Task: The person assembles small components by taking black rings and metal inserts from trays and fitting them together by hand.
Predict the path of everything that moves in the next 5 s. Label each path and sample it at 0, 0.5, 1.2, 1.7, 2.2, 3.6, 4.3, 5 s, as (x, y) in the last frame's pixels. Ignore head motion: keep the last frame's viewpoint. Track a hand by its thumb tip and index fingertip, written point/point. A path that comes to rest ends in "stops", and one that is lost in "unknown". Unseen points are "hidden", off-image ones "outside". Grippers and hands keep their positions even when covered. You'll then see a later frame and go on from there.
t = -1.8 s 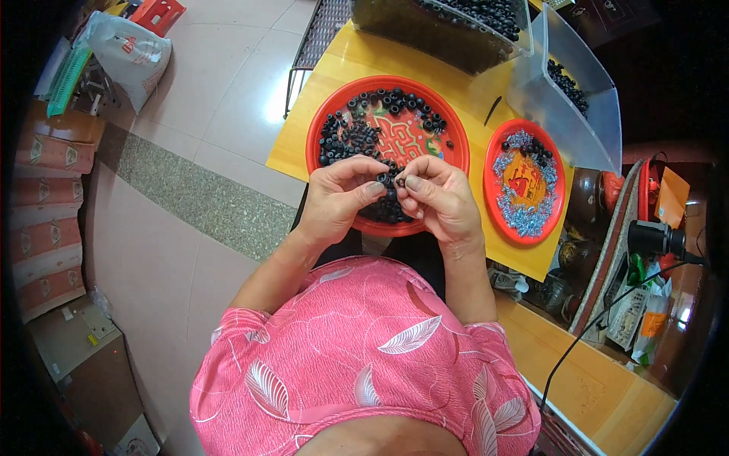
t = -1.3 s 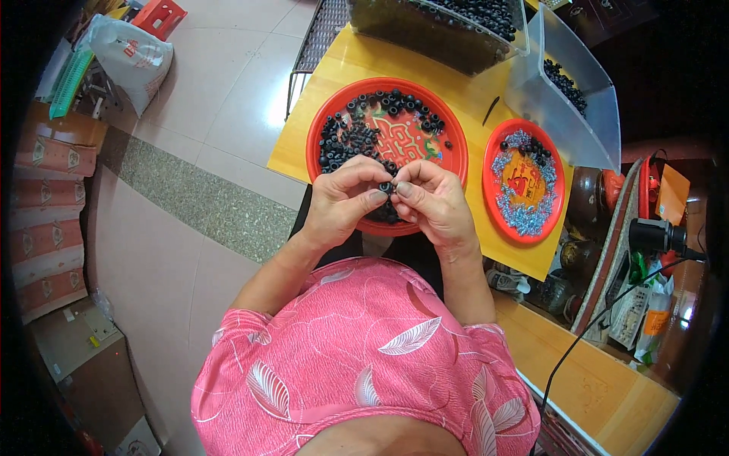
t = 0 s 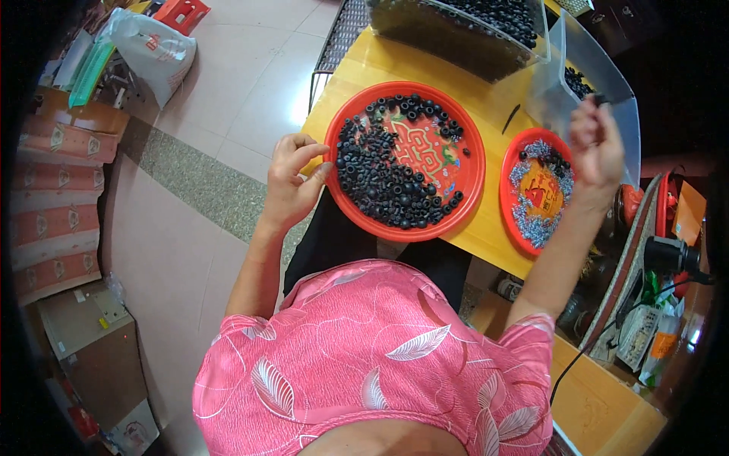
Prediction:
black ring: hidden hidden (370, 171) hidden hidden (414, 162) (385, 182) (365, 167)
left hand: (327, 169)/(327, 151) (346, 175)/(343, 159) (366, 171)/(370, 161) (380, 162)/(388, 157) (417, 171)/(419, 171) (417, 164)/(425, 155) (382, 188)/(383, 171) (360, 173)/(363, 162)
right hand: (599, 108)/(584, 98) (483, 134)/(474, 132) (446, 142)/(446, 135) (437, 156)/(437, 149) (427, 175)/(422, 163) (465, 193)/(461, 191) (398, 182)/(394, 176) (401, 135)/(391, 127)

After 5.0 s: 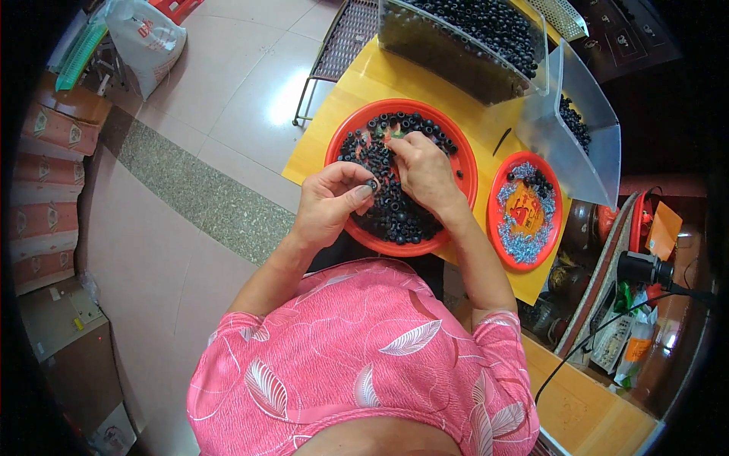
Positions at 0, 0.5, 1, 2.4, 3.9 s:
black ring: (371, 185) (381, 184) (402, 202) (410, 235) hidden
small black insert: hidden (416, 183) (418, 204) hidden hidden
left hand: (367, 191)/(370, 180) (376, 189)/(379, 178) (398, 209)/(401, 190) (400, 241)/(408, 228) (402, 144)/(410, 134)
right hand: (404, 153)/(395, 144) (421, 185)/(416, 181) (429, 206)/(424, 194) (422, 240)/(404, 229) (427, 179)/(429, 175)

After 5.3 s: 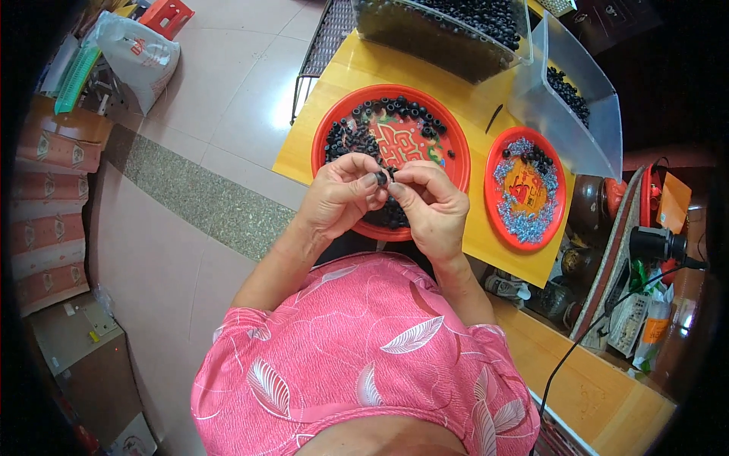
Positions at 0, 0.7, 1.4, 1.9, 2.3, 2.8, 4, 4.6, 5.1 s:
black ring: (380, 178) (382, 207) (365, 190) (360, 177) (372, 178) (382, 188) (393, 214) hidden hidden
small black insert: hidden hidden hidden hidden (401, 162) (392, 189) hidden hidden hidden
left hand: (371, 177)/(375, 168) (373, 205)/(373, 200) (356, 189)/(364, 177) (350, 178)/(362, 166) (361, 180)/(372, 167) (374, 194)/(379, 174) (394, 221)/(398, 210) (377, 190)/(378, 170) (377, 188)/(377, 174)
right hand: (394, 187)/(398, 178) (381, 221)/(387, 203) (374, 144)/(380, 139) (382, 148)/(384, 142) (406, 164)/(402, 157) (398, 191)/(398, 182) (404, 215)/(388, 210) (562, 102)/(546, 90) (420, 135)/(421, 129)

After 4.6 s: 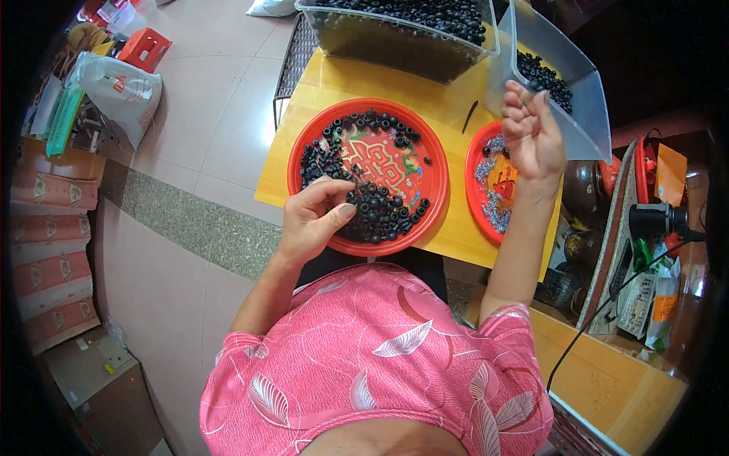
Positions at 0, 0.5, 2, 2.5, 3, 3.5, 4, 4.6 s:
black ring: hidden hidden (385, 186) (375, 195) (351, 194) (360, 196) (356, 196) (341, 189)
left hand: (354, 210)/(353, 189) (354, 207)/(353, 193) (380, 193)/(391, 177) (372, 193)/(372, 185) (343, 193)/(348, 185) (353, 199)/(360, 189) (349, 196)/(354, 186) (333, 192)/(338, 181)
right hand: (534, 93)/(516, 83) (395, 146)/(396, 140) (391, 183)/(386, 188) (380, 192)/(381, 200) (375, 174)/(376, 172) (370, 193)/(366, 185) (364, 199)/(364, 190) (354, 151)/(350, 145)

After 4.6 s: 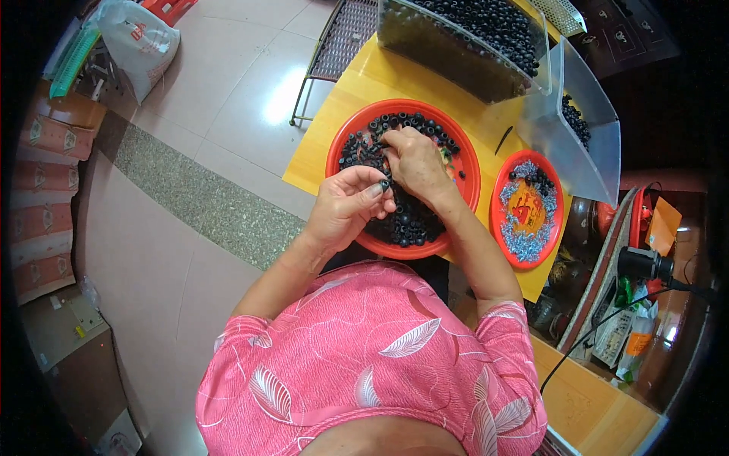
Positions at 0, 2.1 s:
black ring: (384, 186) (414, 223)
left hand: (376, 188)/(381, 178) (412, 229)/(417, 216)
right hand: (393, 148)/(389, 142) (429, 223)/(418, 214)

